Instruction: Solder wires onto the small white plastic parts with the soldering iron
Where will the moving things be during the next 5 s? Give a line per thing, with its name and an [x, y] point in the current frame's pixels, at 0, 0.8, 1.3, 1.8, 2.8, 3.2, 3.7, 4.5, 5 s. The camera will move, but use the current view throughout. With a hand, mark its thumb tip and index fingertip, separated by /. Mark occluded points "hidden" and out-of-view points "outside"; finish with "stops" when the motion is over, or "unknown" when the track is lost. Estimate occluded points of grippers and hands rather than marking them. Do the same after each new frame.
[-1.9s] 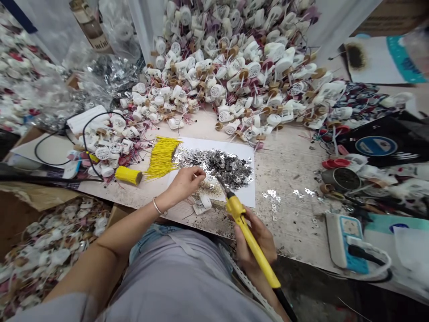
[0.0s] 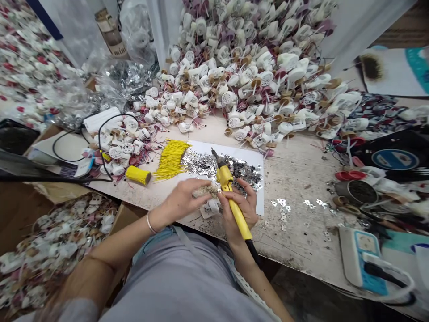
yellow soldering iron: [234, 202] [260, 260] [256, 258] [254, 241] [233, 206] [229, 211] [249, 251] [255, 276] [259, 276]
small white plastic part with wires: [210, 208] [210, 208] [210, 208] [210, 208] [215, 196] [212, 198] stops
left hand: [206, 190]/[209, 183] [209, 191]/[209, 195] [209, 191]/[209, 195] [209, 192]/[209, 197] [211, 206]/[213, 207] [207, 202]/[211, 204] [202, 205]/[204, 208] [201, 204]/[202, 209] [201, 204]/[201, 211]
right hand: [220, 194]/[222, 193] [247, 248]/[252, 233] [245, 244]/[245, 231] [241, 232]/[247, 224] [220, 198]/[225, 202] [216, 202]/[217, 205] [235, 240]/[239, 225] [241, 259]/[236, 244] [243, 258]/[238, 243]

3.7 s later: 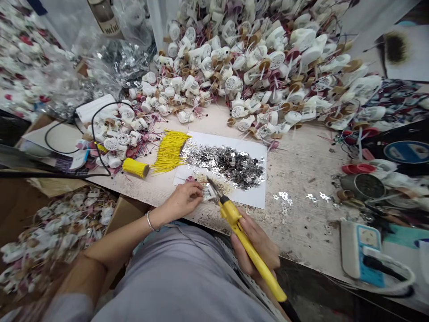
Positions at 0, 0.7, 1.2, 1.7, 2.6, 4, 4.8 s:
yellow soldering iron: [248, 245] [254, 270] [258, 270] [220, 205] [230, 209] [263, 228] [238, 220]
small white plastic part with wires: hidden hidden hidden hidden hidden [217, 92] [212, 203]
right hand: [235, 233]/[239, 220] [240, 252]/[235, 239] [242, 252]/[238, 237] [214, 198]/[211, 200] [219, 197]/[220, 204] [248, 211]/[250, 220] [221, 209]/[225, 214]

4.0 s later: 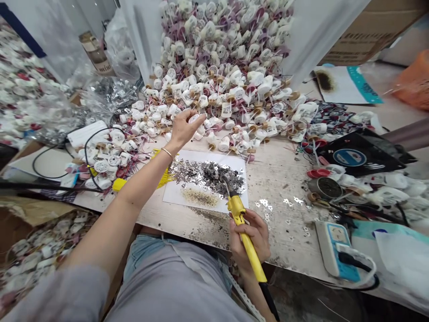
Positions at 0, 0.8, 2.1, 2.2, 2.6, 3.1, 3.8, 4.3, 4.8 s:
yellow soldering iron: [245, 235] [224, 230] [221, 223] [220, 221] [222, 228] [247, 262] [255, 284] [259, 285] [248, 257]
small white plastic part with wires: [195, 119] [197, 215] [201, 207] [201, 207] [201, 210] [204, 210] stops
left hand: [202, 113]/[196, 122] [186, 200]/[173, 203] [197, 217]/[200, 218] [197, 216]/[200, 219] [198, 219]/[200, 221] [196, 214]/[197, 218] [198, 214]/[198, 220] [199, 213]/[199, 220] [202, 217]/[197, 210]
right hand: [232, 220]/[233, 228] [208, 221]/[212, 226] [204, 216]/[211, 220] [203, 215]/[211, 219] [205, 220]/[212, 224] [234, 251]/[234, 237] [242, 270]/[236, 253] [245, 268]/[240, 251] [232, 245]/[240, 233]

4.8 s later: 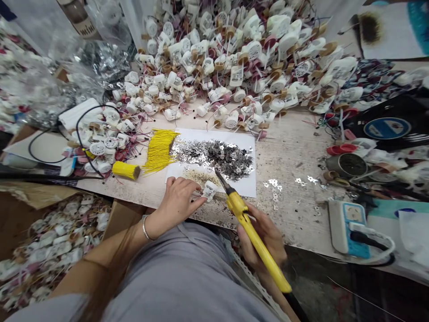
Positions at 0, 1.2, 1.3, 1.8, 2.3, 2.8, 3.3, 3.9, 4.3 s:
yellow soldering iron: [255, 237] [226, 209] [230, 212] [243, 230] [239, 228] [232, 220] [229, 211] [260, 230] [262, 233]
small white plastic part with wires: [209, 191] [195, 193] [195, 193] [195, 193] [195, 193] [195, 193] [206, 200] stops
tiny silver metal tab: hidden hidden hidden hidden hidden hidden hidden [200, 162] [219, 169]
left hand: [205, 198]/[200, 191] [189, 172]/[190, 173] [192, 172]/[193, 174] [194, 178]/[194, 181] [194, 176]/[192, 182] [194, 175]/[191, 182] [193, 175]/[192, 178] [196, 166]/[199, 167] [215, 171]/[213, 176]
right hand: [238, 226]/[247, 215] [213, 201]/[215, 204] [217, 203]/[222, 197] [228, 218]/[229, 209] [226, 218]/[226, 205] [220, 211]/[217, 205] [217, 201]/[219, 204] [246, 215]/[259, 205] [247, 219]/[262, 209]

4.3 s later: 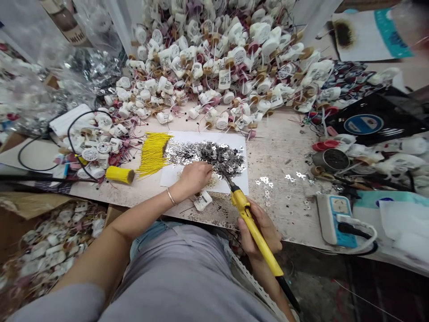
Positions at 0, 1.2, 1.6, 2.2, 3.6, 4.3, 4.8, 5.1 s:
yellow soldering iron: [255, 230] [248, 229] [249, 229] [243, 228] [245, 230] [237, 222] [244, 222] [239, 218]
tiny silver metal tab: [212, 169] [204, 172] [205, 171] hidden hidden hidden hidden hidden
left hand: [208, 171]/[207, 176] [201, 175]/[200, 177] [201, 174]/[200, 175] [193, 178]/[193, 181] [192, 177]/[192, 180] [191, 177]/[191, 180] [190, 177]/[191, 180] [187, 179]/[186, 181]
right hand: [240, 217]/[253, 206] [235, 218]/[241, 206] [235, 218]/[246, 206] [228, 218]/[228, 208] [231, 218]/[239, 204] [225, 214]/[219, 201] [229, 211]/[228, 198] [225, 207]/[232, 196]

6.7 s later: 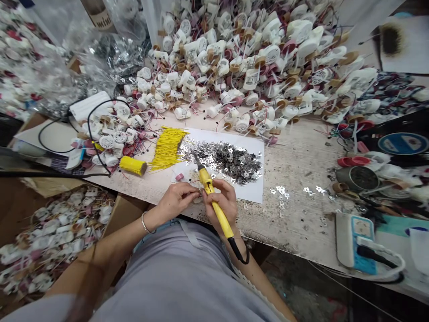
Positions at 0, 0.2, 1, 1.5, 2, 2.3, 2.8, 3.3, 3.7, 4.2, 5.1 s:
yellow soldering iron: [216, 205] [223, 210] [248, 261] [248, 262] [255, 262] [216, 210] [229, 209] [230, 205] [240, 217] [249, 202] [212, 196]
small white plastic part with wires: hidden hidden hidden hidden hidden hidden hidden hidden [231, 114] [211, 152] [203, 183]
left hand: [198, 194]/[201, 195] [196, 195]/[199, 196] [193, 195]/[193, 198] [192, 195]/[193, 199] [192, 195]/[193, 200] [192, 196]/[192, 200] [185, 203]/[187, 188] unknown
right hand: [205, 196]/[206, 203] [211, 199]/[212, 205] [233, 243]/[228, 230] [234, 247]/[228, 232] [236, 245]/[236, 231] [209, 203]/[206, 205] [213, 199]/[218, 204] [217, 194]/[220, 200] [226, 203]/[230, 210] [231, 191]/[240, 199] [202, 190]/[204, 191]

